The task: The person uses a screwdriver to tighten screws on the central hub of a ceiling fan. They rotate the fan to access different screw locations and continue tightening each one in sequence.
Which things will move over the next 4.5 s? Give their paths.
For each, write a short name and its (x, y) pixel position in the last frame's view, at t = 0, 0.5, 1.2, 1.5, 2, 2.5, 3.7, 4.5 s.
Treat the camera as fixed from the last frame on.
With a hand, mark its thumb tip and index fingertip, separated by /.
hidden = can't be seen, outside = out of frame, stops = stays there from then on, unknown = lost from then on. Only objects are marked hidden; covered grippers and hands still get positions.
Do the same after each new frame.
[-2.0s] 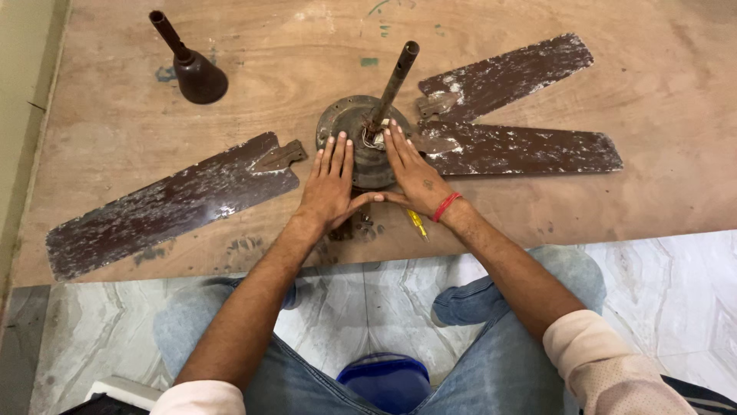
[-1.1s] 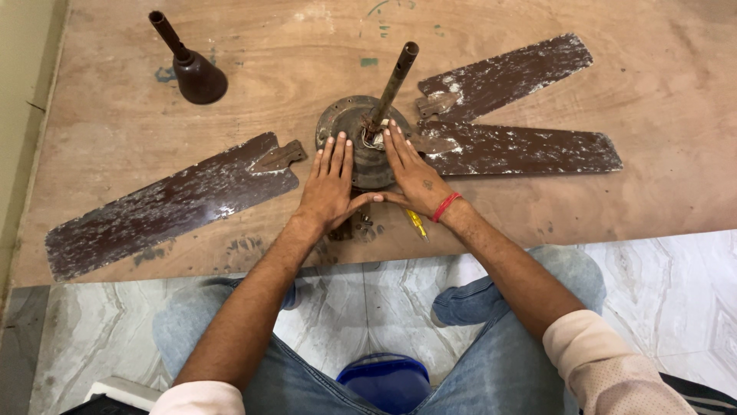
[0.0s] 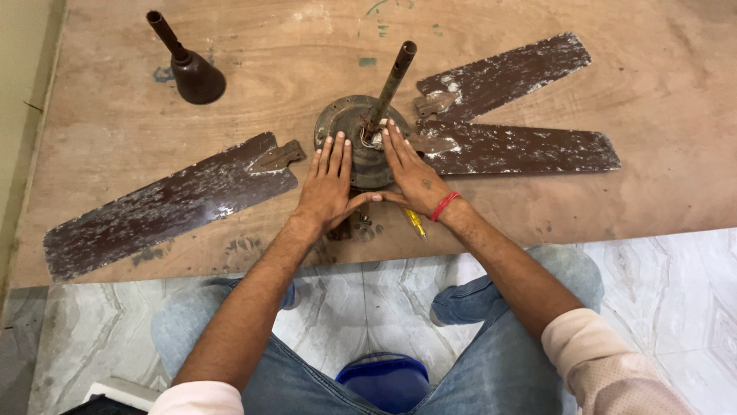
yellow screwdriver: (415, 221) (415, 221) (415, 221) (417, 228) (416, 220) (422, 124) (412, 128) (409, 129)
left hand: (378, 198)/(344, 141) (378, 197)/(343, 144) (369, 184)/(344, 150) (358, 183)/(350, 155) (351, 199)/(340, 153) (350, 204)/(341, 155) (357, 210)/(347, 161) (357, 210)/(348, 160)
right hand: (375, 200)/(386, 130) (374, 201)/(385, 130) (383, 183)/(383, 142) (398, 212)/(413, 203) (408, 219)/(397, 193) (427, 122)/(435, 102) (415, 132)/(416, 111) (411, 135)/(412, 112)

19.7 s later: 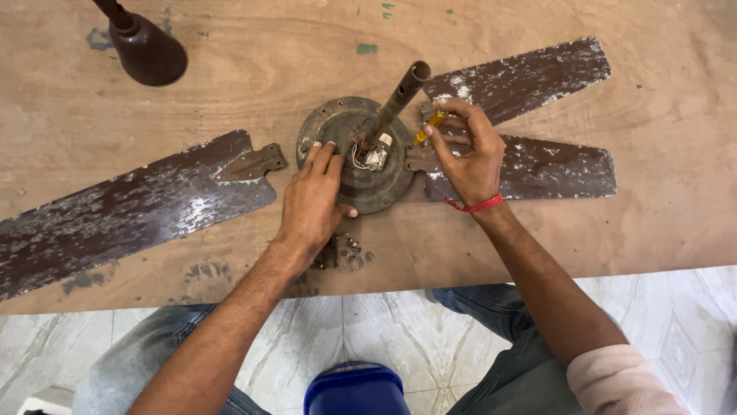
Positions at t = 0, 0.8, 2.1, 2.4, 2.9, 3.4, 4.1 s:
yellow screwdriver: (428, 128) (428, 129) (427, 130) (427, 129) (430, 128) (431, 127) (444, 144)
right hand: (429, 129)/(441, 104) (432, 127)/(443, 105) (430, 127)/(439, 108) (430, 128)/(440, 109) (434, 123)/(446, 100) (433, 124)/(442, 105) (425, 143)/(425, 133)

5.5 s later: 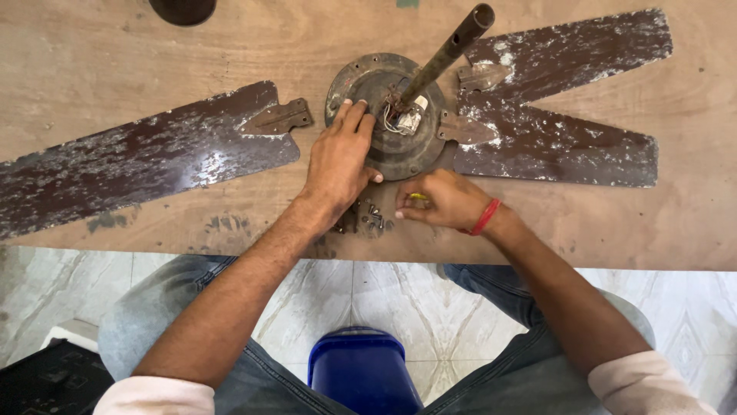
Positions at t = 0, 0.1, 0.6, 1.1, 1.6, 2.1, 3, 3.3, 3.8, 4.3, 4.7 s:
yellow screwdriver: (418, 197) (427, 192) (473, 141) (487, 138) (500, 135) (495, 115) hidden hidden hidden (407, 213) (405, 214)
worn brown fan blade: (550, 145) (550, 145) (554, 143) (586, 148) (606, 144) (576, 146) stops
worn brown fan blade: (565, 56) (565, 56) (565, 56) (565, 56) (565, 56) (565, 56) (558, 70) (548, 145) stops
left hand: (375, 181)/(370, 119) (375, 182)/(369, 120) (373, 181)/(369, 117) (367, 179)/(361, 114) (328, 118)/(315, 76) (352, 145)/(334, 116) (341, 156)/(323, 111) (341, 153)/(326, 108) (345, 149)/(329, 101) (351, 146)/(338, 99) (354, 135)/(335, 106)
right hand: (403, 218)/(405, 209) (408, 214)/(412, 206) (452, 154)/(456, 113) (493, 139)/(504, 122) (485, 133)/(481, 131) (480, 117)/(486, 87) (492, 97)/(493, 56) (446, 146)/(454, 117) (446, 146)/(452, 119) (387, 223)/(391, 213) (392, 226)/(390, 215)

